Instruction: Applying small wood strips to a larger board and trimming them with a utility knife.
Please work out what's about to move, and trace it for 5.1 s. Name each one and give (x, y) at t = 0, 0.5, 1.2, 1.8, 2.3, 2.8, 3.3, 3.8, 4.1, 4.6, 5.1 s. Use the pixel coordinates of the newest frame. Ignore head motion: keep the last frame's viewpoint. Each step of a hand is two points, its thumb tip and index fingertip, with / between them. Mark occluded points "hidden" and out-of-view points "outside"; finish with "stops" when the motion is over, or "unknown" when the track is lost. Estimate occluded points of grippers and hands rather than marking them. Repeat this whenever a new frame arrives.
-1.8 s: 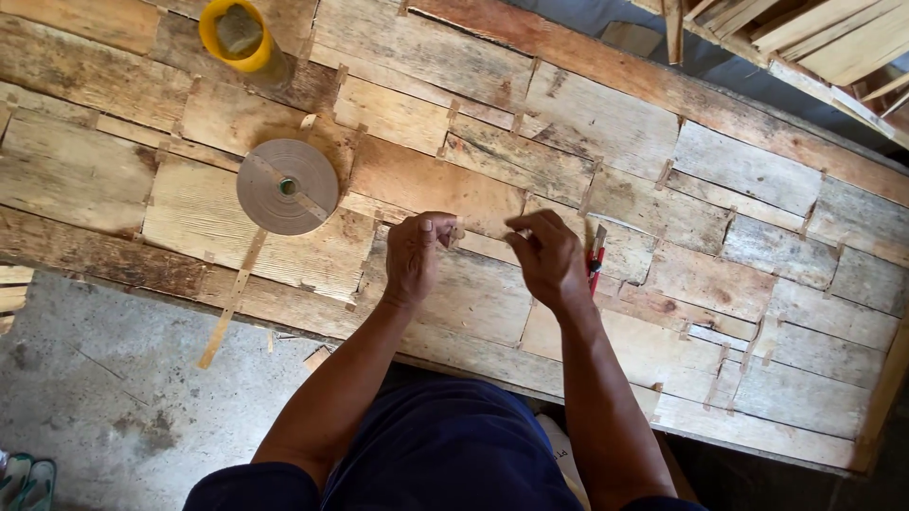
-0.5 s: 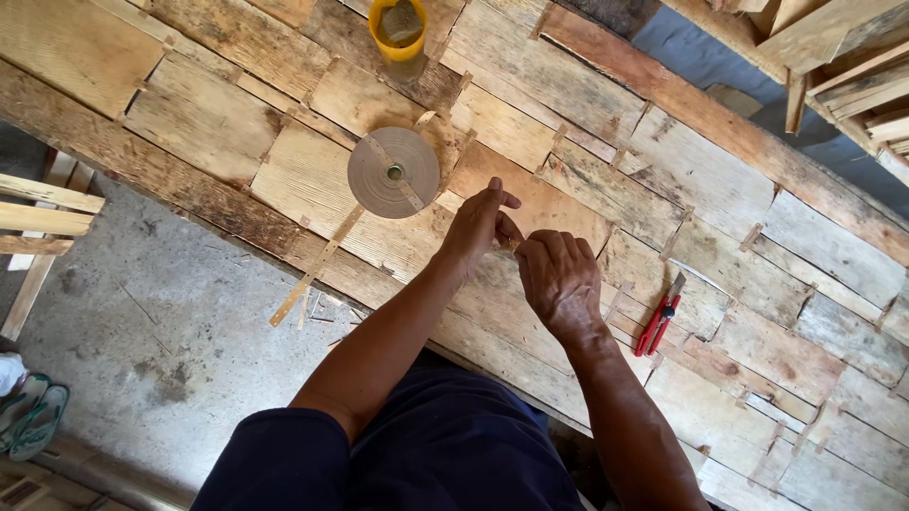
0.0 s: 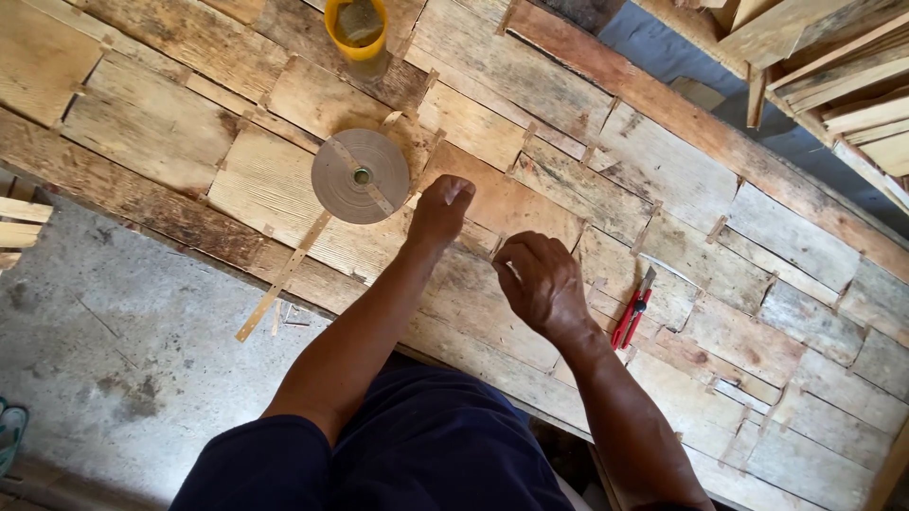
red utility knife: (633, 309) (633, 309) (633, 309) (633, 309) (633, 309) (633, 309) (633, 309) (633, 309) (634, 305) (635, 297) (628, 271)
short strip of brown veneer tape: (480, 234) (497, 182) (506, 143) (505, 143) (507, 138) (508, 141) (507, 145) (501, 166) (497, 176) (501, 173) (503, 169)
left hand: (471, 187)/(470, 188) (503, 172)/(501, 176) (509, 141)/(494, 160) (504, 143)/(480, 158) (502, 146)/(477, 163) (505, 145)/(487, 157) (503, 134)/(500, 151) (499, 158)/(494, 159) (499, 161)/(501, 163) (503, 154)/(503, 155) (506, 150)/(505, 153)
right hand: (497, 264)/(500, 260) (524, 154)/(528, 153) (510, 129)/(512, 128) (505, 132)/(511, 129) (507, 128)/(525, 120) (506, 132)/(533, 121) (505, 134)/(532, 119) (540, 142)/(542, 132) (617, 231)/(649, 223) (626, 277)/(653, 277) (616, 253)/(623, 252)

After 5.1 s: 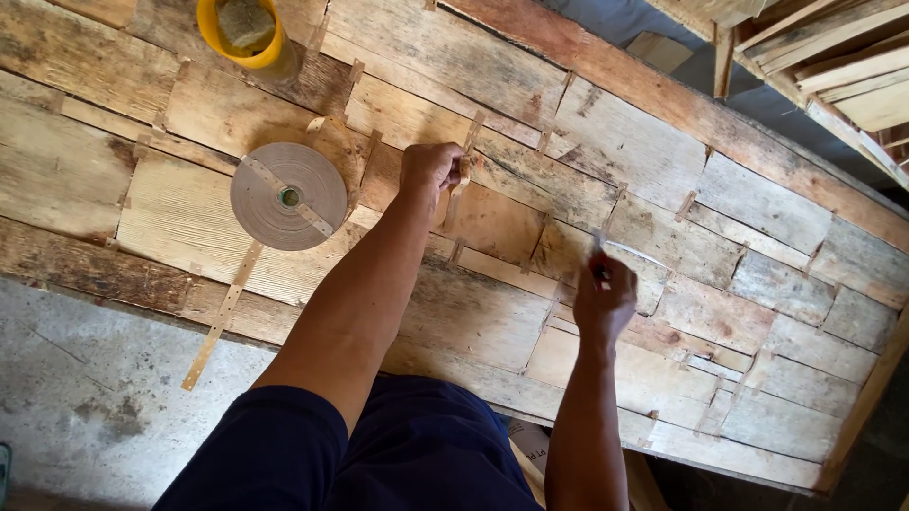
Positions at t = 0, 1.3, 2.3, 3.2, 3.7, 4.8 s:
red utility knife: (599, 264) (493, 150) (562, 210) (562, 210) (561, 192) (512, 117)
short strip of brown veneer tape: (460, 173) (459, 168) (327, 325) (317, 357) (339, 396) (383, 443)
left hand: (462, 151)/(461, 155) (460, 150)/(461, 151) (318, 318)/(324, 312) (305, 354)/(312, 344) (327, 394)/(329, 382) (371, 444)/(371, 437)
right hand: (588, 263)/(595, 261) (492, 153)/(496, 143) (454, 141)/(488, 152) (504, 172)/(517, 170) (556, 211)/(583, 207) (490, 128)/(501, 122)

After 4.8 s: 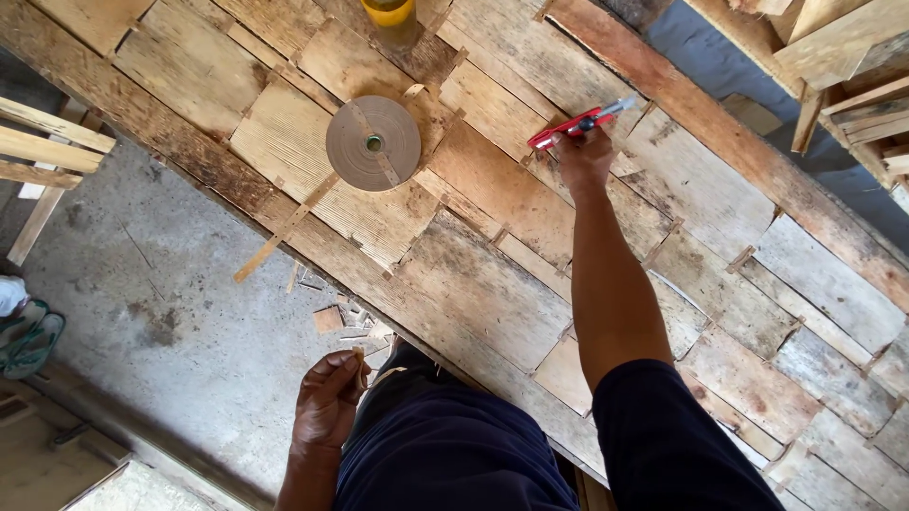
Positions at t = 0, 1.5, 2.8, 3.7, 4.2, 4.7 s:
red utility knife: (579, 125) (599, 121) (616, 125) (586, 130) (551, 199) (549, 198)
short strip of brown veneer tape: (361, 368) (363, 368) (361, 374) (357, 374) (347, 370) (317, 352)
left hand: (350, 364)/(353, 357) (352, 362)/(356, 355) (353, 374)/(358, 370) (347, 376)/(352, 371) (338, 371)/(341, 367) (311, 355)/(316, 350)
right hand: (557, 134)/(568, 131) (584, 117)/(588, 118) (591, 125)/(600, 124) (562, 135)/(574, 130) (529, 205)/(538, 196) (531, 213)/(539, 206)

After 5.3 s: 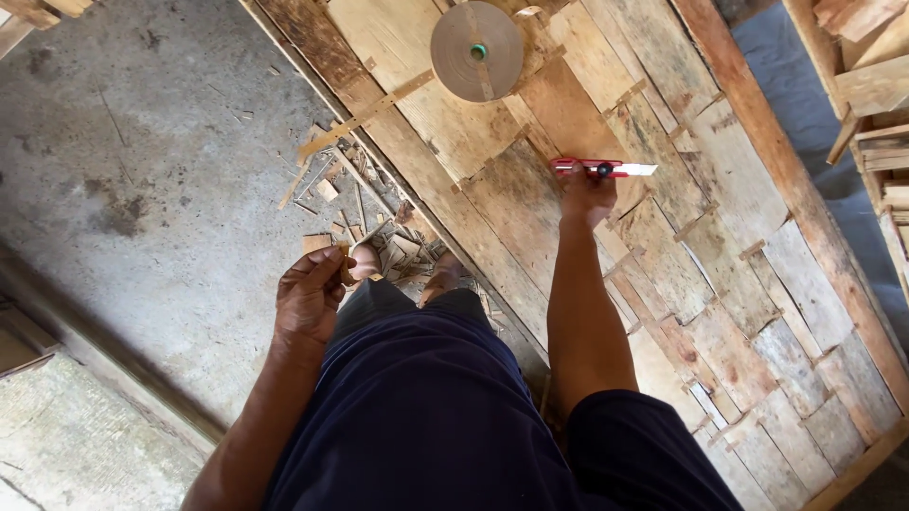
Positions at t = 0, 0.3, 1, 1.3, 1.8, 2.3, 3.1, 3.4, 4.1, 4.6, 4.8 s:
red utility knife: (602, 169) (577, 174) (537, 256) (522, 269) (488, 252) (482, 264) (635, 389) (684, 361) (681, 334) (690, 340) (693, 338)
short strip of brown veneer tape: (345, 260) (318, 258) (291, 217) (285, 208) (296, 214) (333, 231) (415, 290) (391, 306) (414, 331) (458, 334) (462, 336)
left hand: (333, 255)/(336, 253) (307, 254)/(311, 251) (281, 209)/(287, 205) (275, 196)/(282, 193) (289, 205)/(296, 203) (325, 224)/(329, 222) (409, 285)/(411, 280) (384, 303)/(385, 297) (410, 324)/(410, 317) (459, 330)/(456, 323) (462, 332)/(459, 325)
right hand: (579, 162)/(589, 163) (558, 181)/(563, 181) (514, 265)/(535, 266) (519, 280)/(528, 267) (496, 270)/(504, 261) (488, 291)/(504, 265) (641, 381)/(616, 369) (665, 342)/(668, 341) (658, 329)/(657, 325) (656, 334)/(658, 330) (662, 329)/(664, 327)

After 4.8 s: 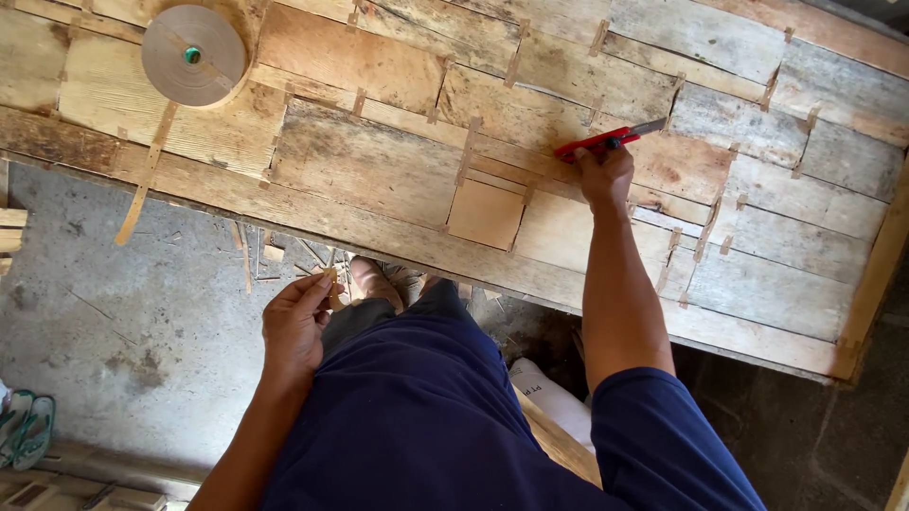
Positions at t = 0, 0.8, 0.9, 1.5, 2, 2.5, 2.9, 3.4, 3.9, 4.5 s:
red utility knife: (608, 141) (599, 151) (584, 153) (561, 168) (570, 159) (573, 152) (573, 153) (556, 171) (547, 192) (550, 227)
short strip of brown veneer tape: (334, 285) (311, 269) (311, 268) (298, 265) (313, 257) (316, 255) (320, 256) (323, 260) (315, 264) (283, 255)
left hand: (327, 282)/(328, 278) (302, 264)/(304, 261) (300, 261)/(303, 257) (286, 259)/(290, 256) (305, 248)/(308, 246) (308, 247)/(310, 244) (310, 247)/(313, 245) (312, 251)/(315, 250) (305, 252)/(308, 251) (271, 245)/(276, 241)
right hand: (573, 155)/(574, 152) (568, 168)/(564, 166) (563, 168)/(560, 165) (539, 190)/(545, 185) (551, 174)/(557, 169) (544, 172)/(548, 167) (542, 171)/(547, 168) (538, 186)/(541, 182) (529, 217)/(533, 214) (520, 241)/(529, 239)

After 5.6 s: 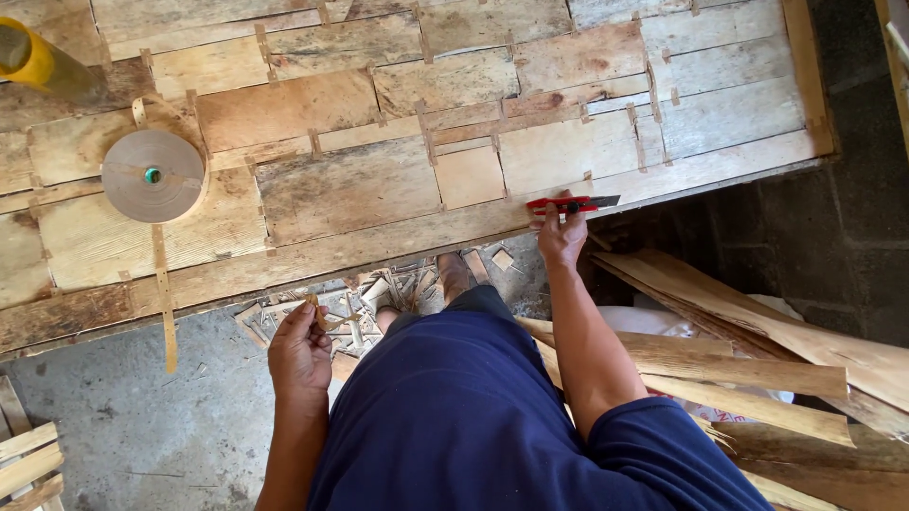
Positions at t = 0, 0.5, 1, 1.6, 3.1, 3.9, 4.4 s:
red utility knife: (571, 206) (586, 210) (613, 220) (474, 178) (467, 106) (470, 63) (422, 81)
short strip of brown veneer tape: (318, 312) (323, 310) (327, 308) (334, 310) (328, 325) (353, 317) (373, 306)
left hand: (306, 308)/(309, 304) (312, 305)/(315, 302) (316, 302)/(318, 299) (323, 304)/(323, 301) (315, 325)/(316, 321) (340, 319)/(339, 314) (360, 310)/(359, 305)
right hand: (552, 203)/(563, 193) (562, 204)/(565, 196) (589, 209)/(596, 208) (458, 200)/(462, 195) (460, 124)/(460, 123) (455, 81)/(459, 73) (415, 113)/(419, 109)

